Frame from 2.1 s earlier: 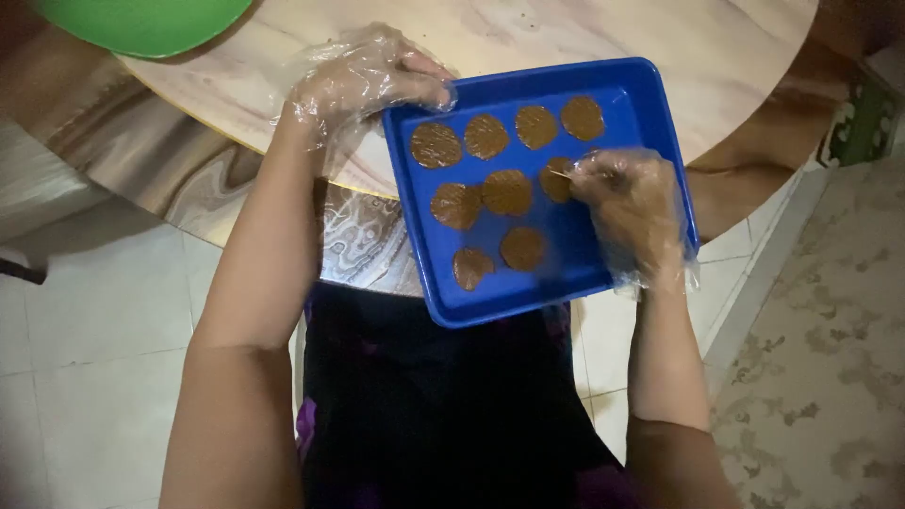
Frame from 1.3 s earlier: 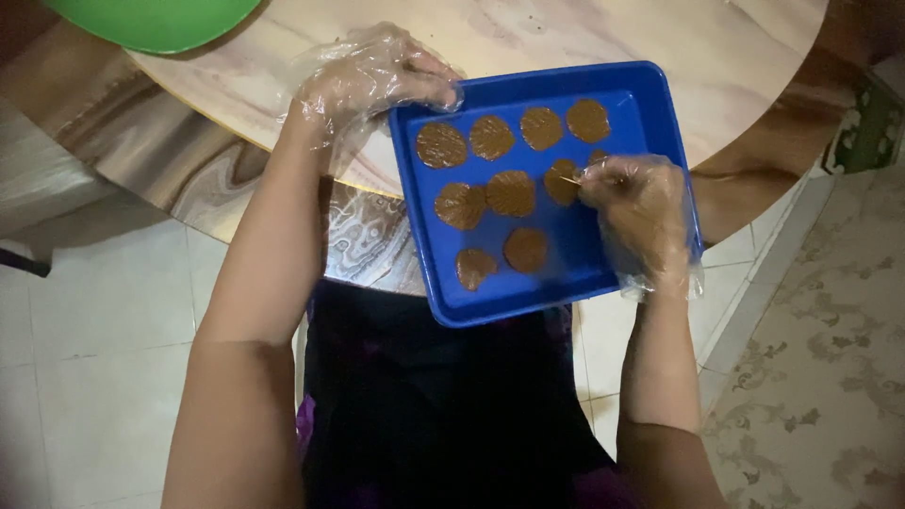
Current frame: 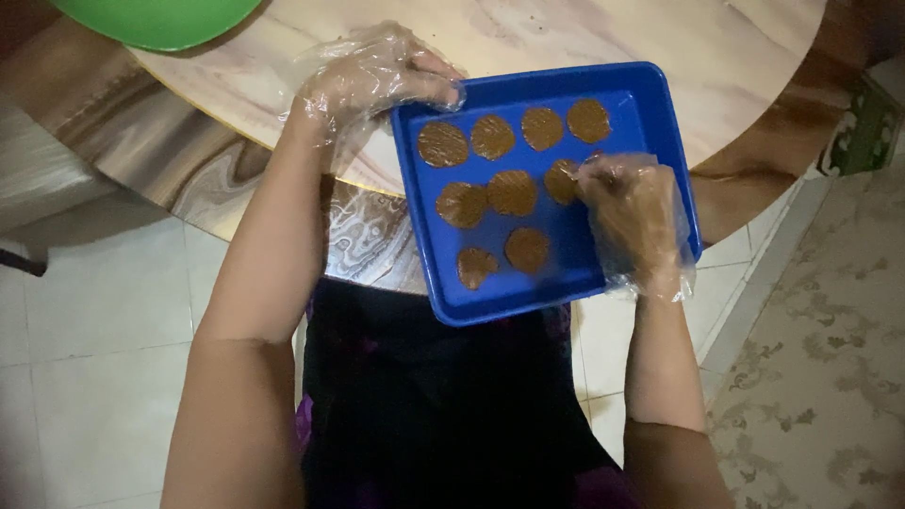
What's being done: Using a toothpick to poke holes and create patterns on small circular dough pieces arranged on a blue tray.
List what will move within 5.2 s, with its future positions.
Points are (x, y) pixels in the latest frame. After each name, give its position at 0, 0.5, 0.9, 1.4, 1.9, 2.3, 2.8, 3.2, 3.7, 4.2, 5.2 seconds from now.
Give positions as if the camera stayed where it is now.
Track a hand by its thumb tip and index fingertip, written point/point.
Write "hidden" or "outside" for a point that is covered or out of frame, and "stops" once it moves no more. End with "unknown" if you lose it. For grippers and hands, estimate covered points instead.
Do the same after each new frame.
blue tray: (546, 192) (544, 193) (543, 192) (543, 193) (543, 192) (543, 193) (541, 195) (544, 192) (526, 199) stops
wooden toothpick: (571, 174) (571, 175) (572, 178) (575, 165) (574, 172) (574, 173) (576, 178) (579, 179) (569, 181) (567, 187) (570, 198)
left hand: (462, 101)/(463, 94) (461, 100)/(465, 99) (460, 98)/(459, 97) (459, 101)/(460, 98) (461, 102)/(465, 99) (458, 98)/(458, 99) (456, 101)/(458, 100) (448, 119)/(463, 93) (426, 118)/(453, 96) stops
right hand: (579, 172)/(580, 175) (581, 174)/(576, 184) (583, 184)/(577, 184) (588, 164)/(579, 175) (583, 167)/(570, 180) (587, 172)/(580, 195) (588, 187)/(580, 196) (596, 194)/(579, 203) (582, 189)/(570, 201) (580, 196)/(569, 197) (584, 210)/(572, 204)

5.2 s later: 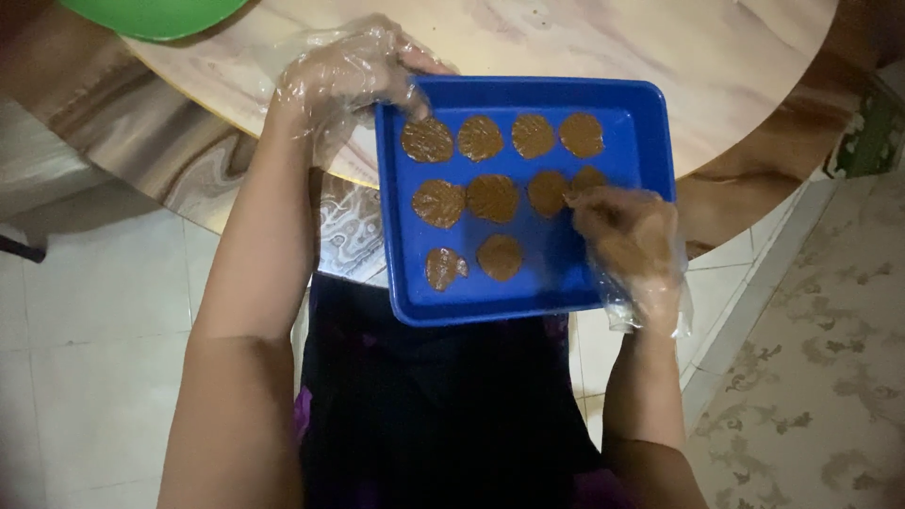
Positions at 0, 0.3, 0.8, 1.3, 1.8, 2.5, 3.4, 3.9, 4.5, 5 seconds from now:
wooden toothpick: (568, 199) (577, 191) (577, 200) (543, 196) (544, 192) (551, 190) (542, 200) (548, 193) (556, 188) (556, 188)
left hand: (423, 117)/(454, 88) (420, 121)/(445, 93) (424, 120)/(447, 96) (422, 121)/(453, 93) (421, 118)/(425, 108) (420, 119)/(447, 95) (421, 123)/(451, 96) (416, 119)/(449, 92) (422, 116)/(445, 91) (417, 117)/(439, 98)
right hand: (582, 212)/(570, 205) (587, 190)/(575, 197) (591, 205)/(578, 203) (567, 198)/(554, 195) (567, 180)/(558, 182) (570, 172)/(565, 181) (562, 178)/(554, 197) (581, 177)/(561, 185) (590, 172)/(577, 169) (587, 172)/(574, 175)

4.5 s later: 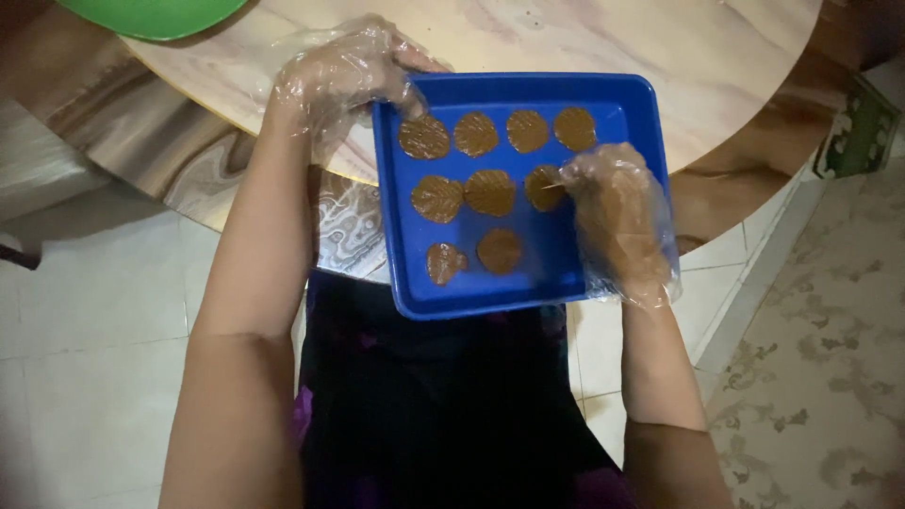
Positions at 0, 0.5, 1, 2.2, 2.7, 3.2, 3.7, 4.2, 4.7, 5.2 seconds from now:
left hand: (422, 111)/(445, 88) (417, 113)/(439, 94) (421, 116)/(453, 90) (423, 115)/(424, 81) (419, 117)/(454, 93) (422, 117)/(450, 90) (426, 111)/(432, 93) (419, 115)/(448, 87) (422, 114)/(443, 84) (428, 111)/(452, 87)
right hand: (588, 168)/(574, 165) (584, 168)/(572, 171) (590, 162)/(579, 177) (584, 172)/(569, 177) (590, 172)/(571, 168) (595, 170)/(582, 165) (604, 163)/(585, 164) (583, 174)/(568, 188) (602, 171)/(579, 175) (605, 180)/(577, 183)

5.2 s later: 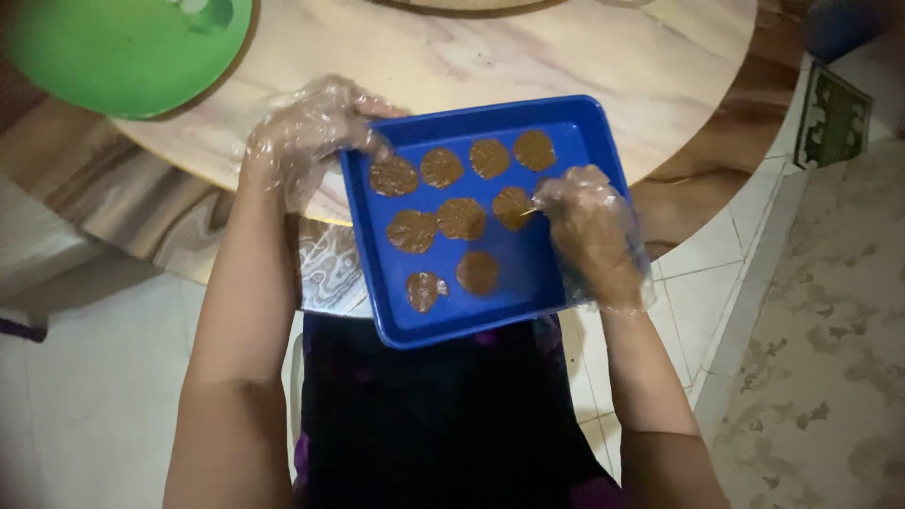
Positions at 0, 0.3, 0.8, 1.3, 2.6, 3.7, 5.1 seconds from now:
wooden toothpick: (529, 211) (532, 207) (527, 218) (525, 224) (525, 217) (529, 214) (577, 193)
left hand: (389, 154)/(411, 130) (395, 162)/(410, 140) (398, 162)/(416, 131) (409, 170)/(425, 137) (404, 160)/(414, 129) (405, 168)/(422, 134) (391, 159)/(415, 129)
right hand: (568, 197)/(542, 204) (561, 187)/(554, 207) (529, 200)/(537, 218) (544, 209)/(551, 218) (521, 208)/(540, 215) (539, 200)/(551, 217) (595, 176)/(595, 182)

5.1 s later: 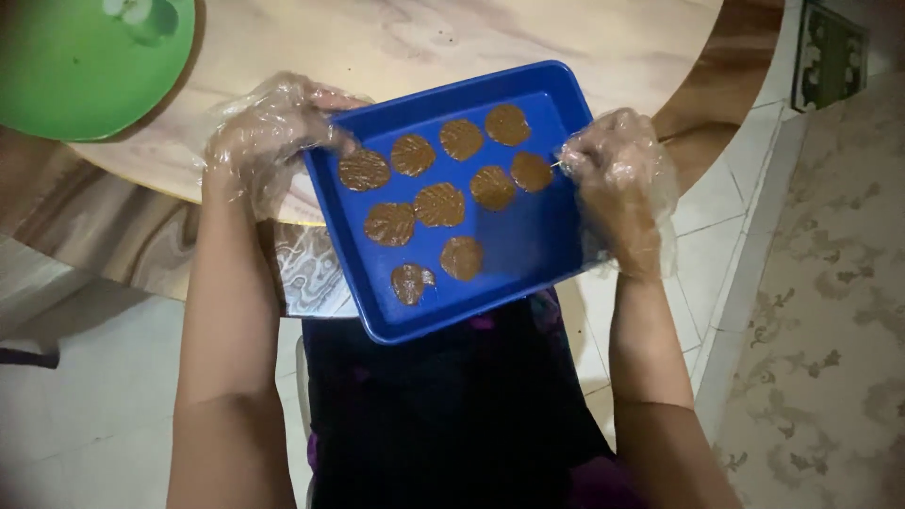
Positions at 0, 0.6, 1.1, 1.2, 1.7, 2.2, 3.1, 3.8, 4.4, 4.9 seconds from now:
wooden toothpick: (556, 164) (515, 189) (514, 190) (513, 190) (554, 148) (530, 171) (540, 168) (548, 168) (558, 165) (529, 159)
right hand: (572, 145)/(574, 151) (514, 166)/(517, 171) (548, 167)/(525, 149) (547, 168)/(531, 155) (570, 136)/(564, 142) (540, 156)/(536, 175) (555, 153)/(549, 158) (567, 156)/(559, 159) (588, 163)/(591, 139) (544, 149)/(541, 153)

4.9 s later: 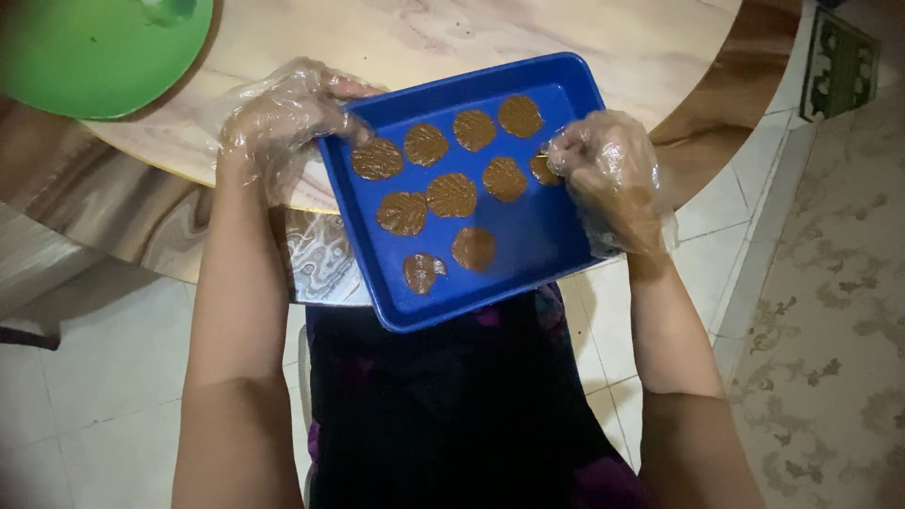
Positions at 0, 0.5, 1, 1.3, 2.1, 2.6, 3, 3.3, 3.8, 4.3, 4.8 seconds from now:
blue tray: (472, 191) (472, 191) (472, 191) (473, 190) (473, 192) (475, 194) (475, 191) (479, 194) (472, 196) (452, 199) (463, 178)
left hand: (369, 140)/(392, 108) (369, 140)/(394, 109) (372, 138)/(388, 111) (370, 140)/(392, 106) (368, 141)/(391, 109) (369, 142)/(390, 109) (384, 149)/(399, 113) (388, 139)/(394, 106) (365, 120)/(379, 93) (356, 112)/(352, 72) (380, 85)/(376, 60)
right hand: (559, 146)/(555, 150) (561, 157)/(551, 168) (571, 158)/(562, 172) (570, 154)/(564, 164) (564, 162)/(556, 173) (563, 169)/(554, 175) (560, 159)/(557, 171) (546, 161)/(550, 171) (539, 181)/(547, 182) (542, 183)/(527, 168) (540, 185)/(528, 155)

